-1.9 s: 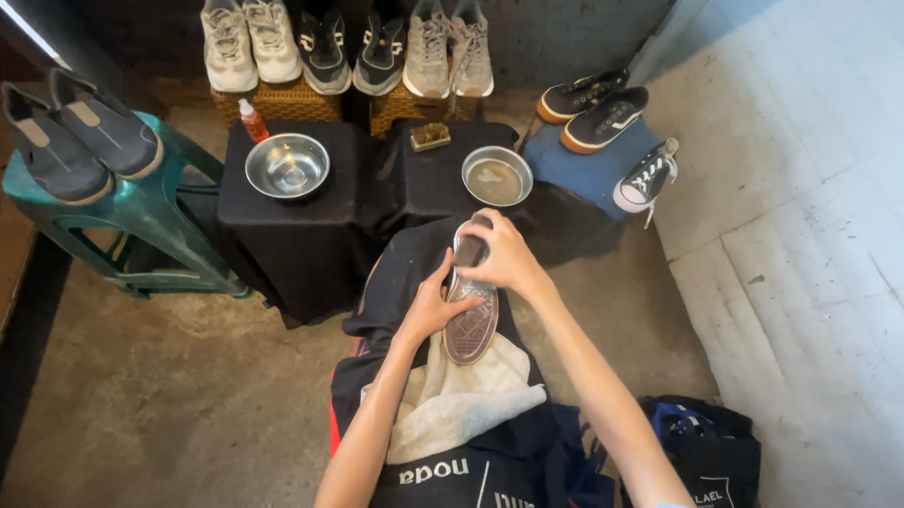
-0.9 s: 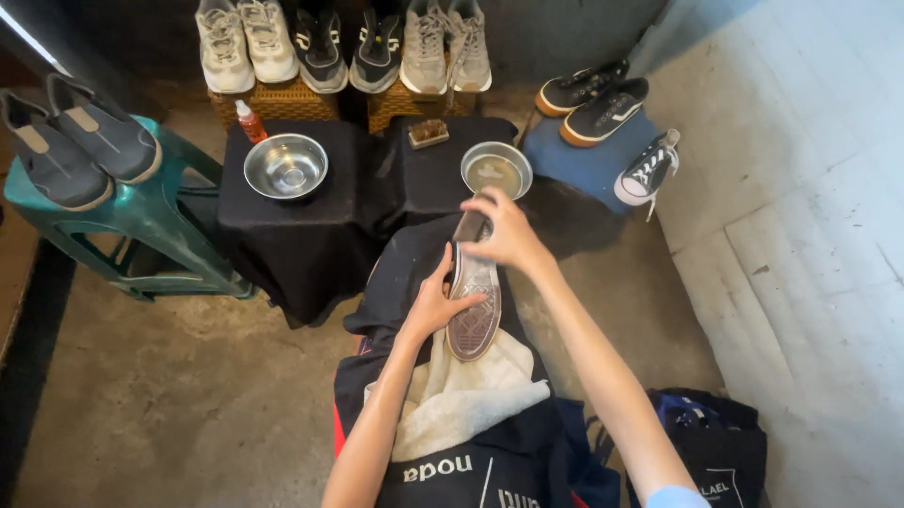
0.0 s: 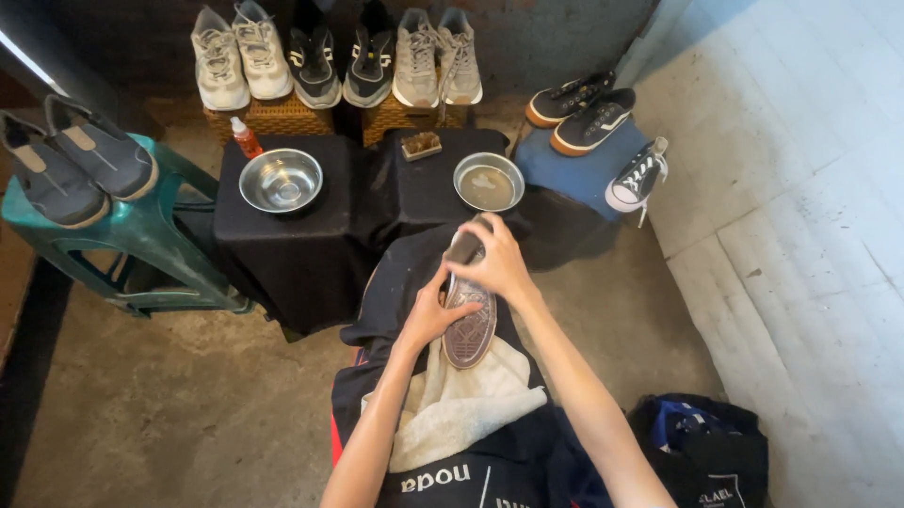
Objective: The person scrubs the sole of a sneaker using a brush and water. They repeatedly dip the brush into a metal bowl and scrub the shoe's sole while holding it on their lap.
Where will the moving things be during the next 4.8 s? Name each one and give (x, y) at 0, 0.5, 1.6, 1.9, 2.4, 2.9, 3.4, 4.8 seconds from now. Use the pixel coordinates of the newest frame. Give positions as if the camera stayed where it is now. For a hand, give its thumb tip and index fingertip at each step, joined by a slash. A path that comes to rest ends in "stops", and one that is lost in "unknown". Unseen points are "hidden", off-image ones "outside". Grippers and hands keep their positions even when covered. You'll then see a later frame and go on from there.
dark scrub brush: (468, 244) (481, 268) (498, 275) (480, 228) (486, 243) (501, 264) (485, 273) (461, 261)
right hand: (447, 269)/(462, 230) (463, 293)/(475, 254) (481, 303)/(486, 265) (459, 249)/(470, 218) (470, 269)/(476, 232) (485, 289)/(490, 255) (466, 301)/(472, 263) (445, 281)/(456, 250)

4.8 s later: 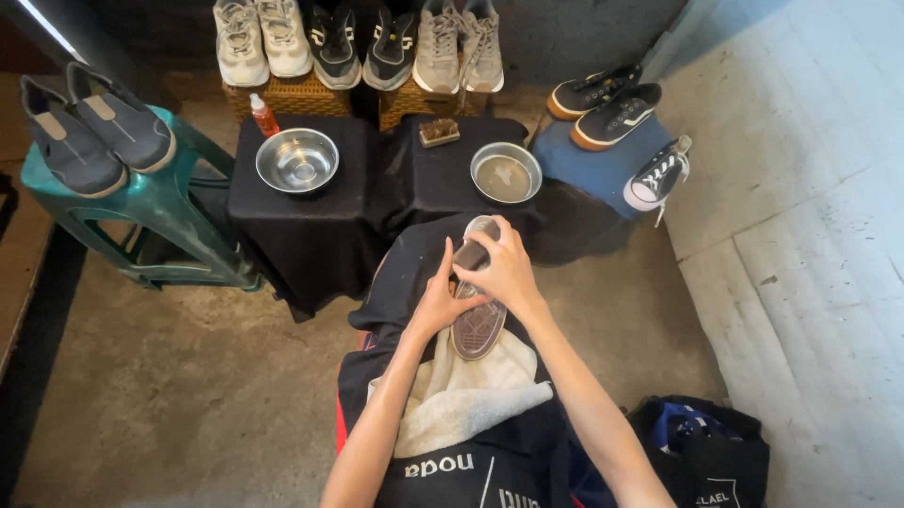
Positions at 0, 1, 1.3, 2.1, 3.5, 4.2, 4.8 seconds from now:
dark scrub brush: (473, 251) (489, 218) (484, 248) (481, 273) (495, 240) (500, 240) (508, 267)
right hand: (456, 271)/(469, 240) (471, 245)/(477, 206) (468, 276)/(471, 235) (469, 309)/(468, 261) (473, 258)/(493, 227) (481, 257)/(498, 227) (489, 294)/(500, 253)

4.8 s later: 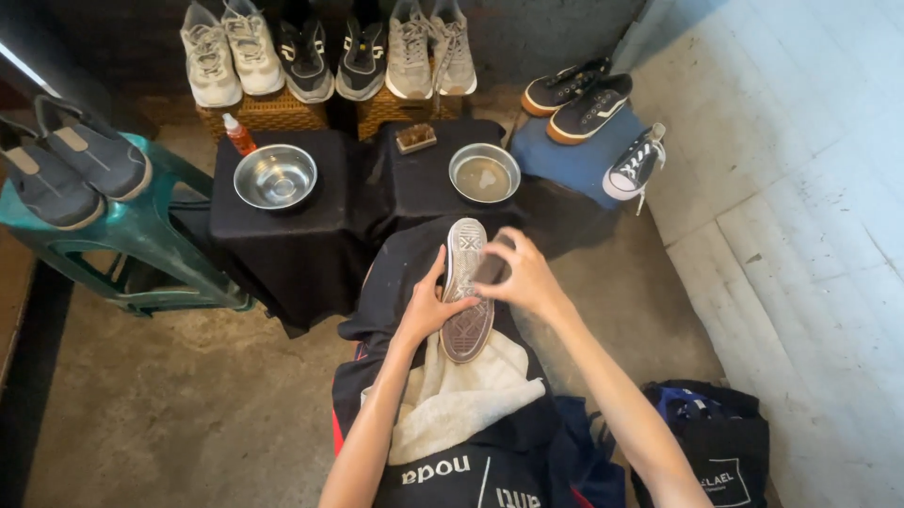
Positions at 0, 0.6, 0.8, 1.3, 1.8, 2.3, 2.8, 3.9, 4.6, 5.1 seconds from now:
dark scrub brush: (492, 264) (475, 267) (480, 212) (473, 244) (467, 272) (463, 257) (459, 233) (468, 225) (468, 218) (486, 268)
right hand: (475, 292)/(483, 250) (465, 297)/(466, 253) (463, 236)/(472, 199) (463, 274)/(464, 232) (460, 308)/(458, 260) (457, 287)/(454, 244) (453, 263)/(451, 222) (452, 247)/(464, 212) (446, 232)/(469, 208) (464, 290)/(485, 260)

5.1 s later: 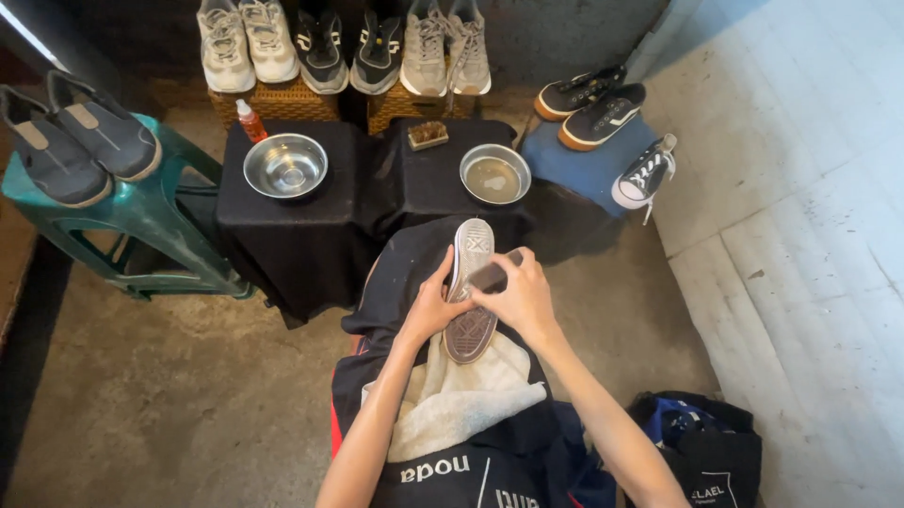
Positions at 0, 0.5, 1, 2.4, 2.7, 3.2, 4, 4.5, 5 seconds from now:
dark scrub brush: (492, 272) (497, 235) (487, 212) (498, 221) (502, 219) (472, 224) (503, 221) (479, 220) (488, 218)
right hand: (468, 293)/(491, 264) (475, 251)/(496, 223) (467, 232)/(484, 202) (477, 231)/(503, 218) (478, 226)/(509, 216) (449, 234)/(478, 215) (480, 228)/(508, 218) (458, 230)/(485, 214) (465, 225)/(497, 212)

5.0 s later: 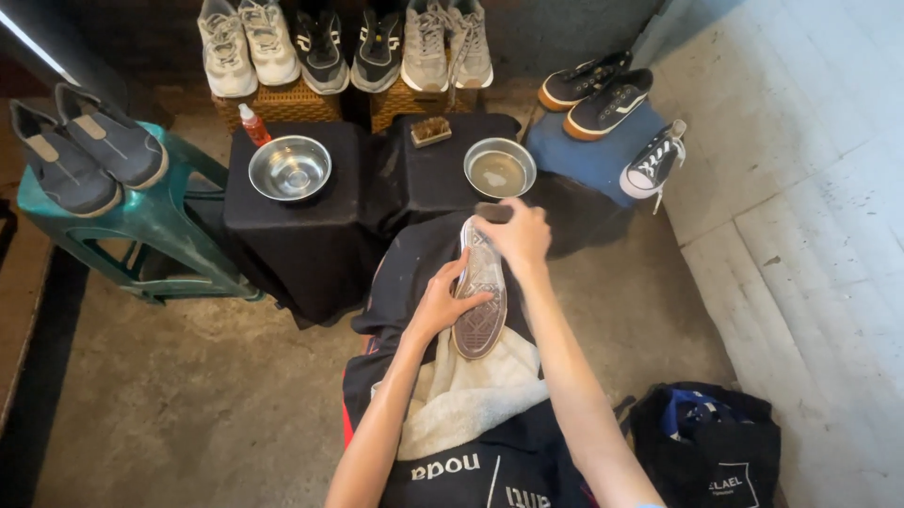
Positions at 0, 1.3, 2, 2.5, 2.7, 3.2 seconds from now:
right hand: (471, 221)/(503, 207) (452, 229)/(482, 209) (457, 228)/(482, 207) (476, 225)/(503, 207) (461, 229)/(487, 209) (477, 226)/(504, 207)

